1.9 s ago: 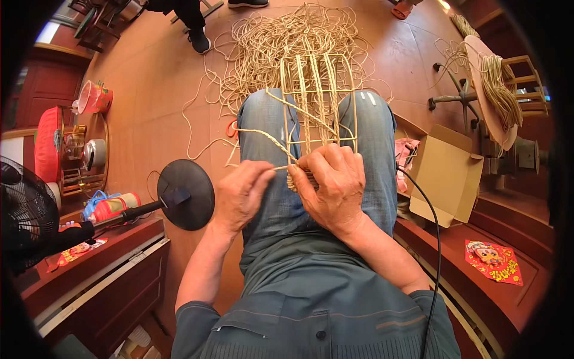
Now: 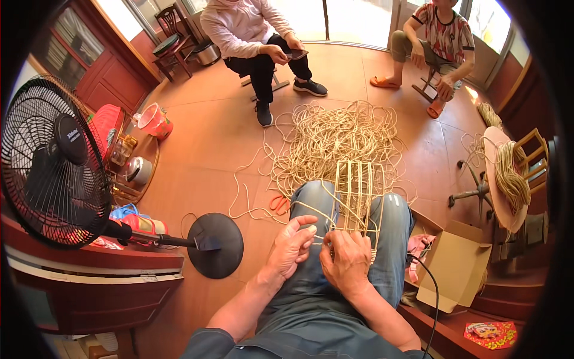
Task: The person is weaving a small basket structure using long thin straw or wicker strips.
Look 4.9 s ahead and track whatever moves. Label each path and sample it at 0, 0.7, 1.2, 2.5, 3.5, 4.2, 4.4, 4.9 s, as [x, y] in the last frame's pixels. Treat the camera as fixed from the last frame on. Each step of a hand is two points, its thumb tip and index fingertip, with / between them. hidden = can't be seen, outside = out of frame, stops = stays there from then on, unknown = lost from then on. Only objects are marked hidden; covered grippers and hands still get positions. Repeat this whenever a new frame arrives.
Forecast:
long straw weaving strand: [316, 239] [281, 230] [180, 190] [258, 112] [341, 227] [342, 227] [352, 236] [406, 187]
left hand: [313, 228]/[314, 219] [268, 220]/[269, 211] [141, 176]/[143, 168] [203, 81]/[205, 70] [333, 258]/[336, 243] [340, 264]/[335, 247] [339, 263]/[347, 239] [350, 273]/[356, 245]
right hand: [326, 245]/[329, 243] [316, 248]/[323, 244] [316, 249]/[323, 248] [343, 237]/[348, 235] [345, 238]/[347, 226] [348, 246]/[354, 221] [355, 249]/[361, 235] [421, 201]/[425, 191]

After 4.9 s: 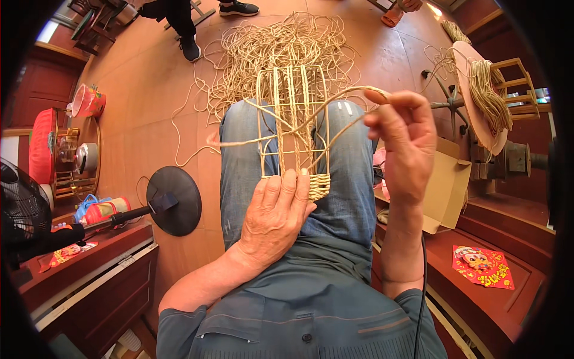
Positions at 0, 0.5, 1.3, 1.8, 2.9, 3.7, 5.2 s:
long straw weaving strand: [359, 92] [359, 104] [307, 151] [350, 149] [413, 155] [364, 126] [358, 155]
left hand: [306, 207]/[304, 173] [310, 206]/[309, 171] [310, 205]/[308, 170] [316, 198]/[319, 170] [318, 198]/[327, 173] [316, 200]/[324, 175] [319, 195]/[324, 174]
right hand: [383, 108]/[387, 95] [338, 169]/[352, 135] [319, 165]/[323, 144] [367, 151]/[370, 146] [455, 145]/[444, 140] [373, 111]/[380, 111] [408, 171]/[405, 177]

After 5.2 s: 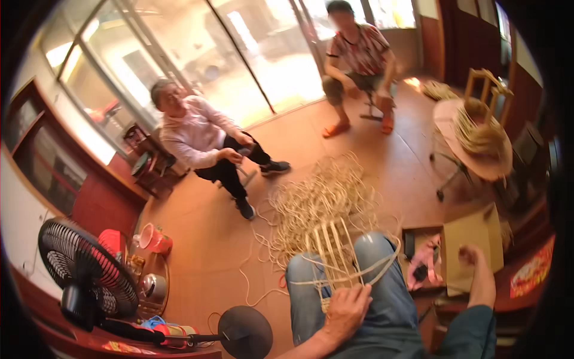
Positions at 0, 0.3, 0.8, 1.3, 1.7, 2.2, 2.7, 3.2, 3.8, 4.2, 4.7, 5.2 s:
long straw weaving strand: [387, 262] [389, 256] [394, 255] [387, 250] [397, 255] [396, 275] [405, 269] [403, 270] [405, 272] stops
black cable: hidden hidden hidden hidden hidden hidden [440, 278] [456, 343] [462, 314] [457, 306] [433, 319] [442, 316]
left hand: [368, 300]/[368, 284] [369, 297]/[368, 284] [371, 298]/[369, 286] [370, 293]/[368, 280] [379, 299]/[375, 288] [379, 305]/[378, 290] [369, 308]/[372, 291] [370, 309]/[373, 291] [367, 312]/[370, 294] [365, 308]/[369, 291] stops
right hand: [454, 245]/[453, 252] [465, 190]/[464, 195] [469, 192]/[468, 197] [379, 120]/[382, 122] [319, 151]/[321, 152] [445, 289]/[453, 293] [420, 294]/[415, 305] [440, 342]/[444, 345] [450, 308]/[448, 309] [448, 297]/[447, 302] [414, 310]/[412, 316] [438, 297]/[436, 299]

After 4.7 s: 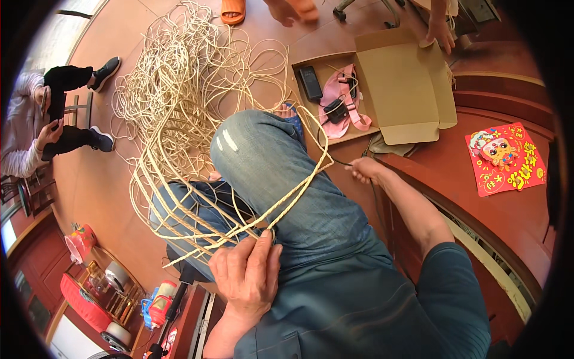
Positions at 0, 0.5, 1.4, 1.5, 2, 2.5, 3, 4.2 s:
partly woven wicker basket frame: [188, 199] [189, 196] [188, 197] [190, 194] [189, 193] [191, 189] [194, 187] [207, 185]
long straw weaving strand: [318, 163] [321, 162] [318, 161] [320, 158] [319, 160] [318, 159] [318, 155] [299, 173]
black cable: [381, 215] [394, 213] [400, 221] [400, 221] [400, 221] hidden hidden hidden
open cardboard box: [378, 90] [378, 90] [404, 76] [405, 76] [396, 91] [386, 112] [376, 126] [383, 165]
left hand: [275, 248]/[265, 231] [275, 247]/[266, 232] [273, 247]/[263, 233] [275, 248]/[264, 232] [269, 252]/[263, 237] [270, 250]/[261, 236] [270, 249]/[261, 236] [285, 214]/[275, 204]
right hand: [346, 165]/[347, 173] [370, 142]/[369, 146] [393, 120]/[391, 123] [391, 118]/[389, 120] [380, 132]/[378, 135] [371, 154]/[369, 157] [364, 162]/[362, 166] [286, 103]/[284, 97]

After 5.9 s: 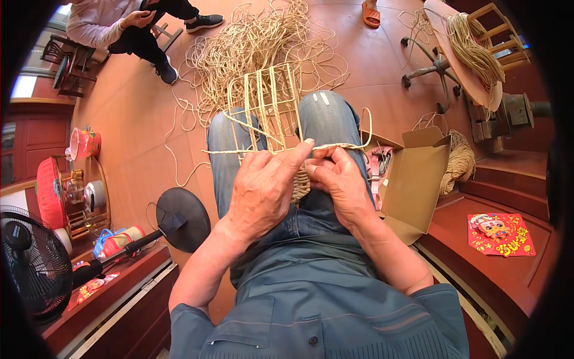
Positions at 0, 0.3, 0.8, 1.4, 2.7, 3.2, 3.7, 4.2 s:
long straw weaving strand: [336, 146] [334, 142] [244, 178] [194, 181] [194, 192] [163, 209] [337, 117] [306, 156]
left hand: [291, 169]/[311, 140] [297, 174]/[319, 146] [213, 196]/[211, 170] [142, 183]/[138, 171] [108, 199]/[115, 186] [75, 209]/[79, 194] [96, 139]/[78, 112] [274, 175]/[277, 154]
right hand: [309, 165]/[314, 155] [308, 165]/[313, 156] [294, 179]/[300, 173] [294, 181]/[300, 175] [322, 147]/[329, 139] [328, 157]/[328, 144] [322, 154]/[321, 153] [313, 159]/[324, 146]

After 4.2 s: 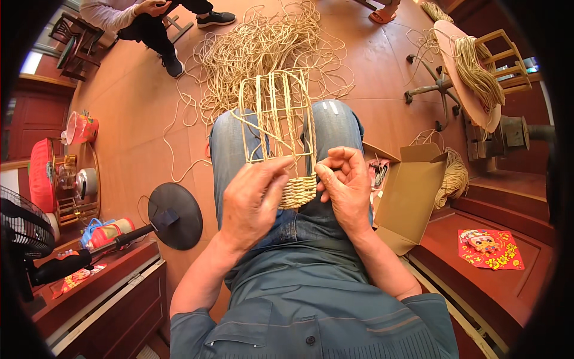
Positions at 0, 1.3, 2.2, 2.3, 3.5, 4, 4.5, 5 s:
long straw weaving strand: [312, 162] [302, 166] [250, 124] [248, 126] [302, 107] [303, 105] [301, 135] [226, 139]
left hand: [281, 177]/[287, 157] [284, 186]/[285, 179] [222, 141]/[230, 126] [226, 129]/[227, 121] [282, 186]/[287, 144] [276, 172]/[265, 128] [275, 184]/[270, 157] [200, 131]/[201, 120]
right hand: [319, 166]/[330, 154] [311, 182]/[317, 159] [313, 189]/[295, 171] [313, 188]/[295, 171] [294, 193]/[292, 174] [292, 191]/[291, 175] [297, 195]/[294, 173] [275, 201]/[264, 178]

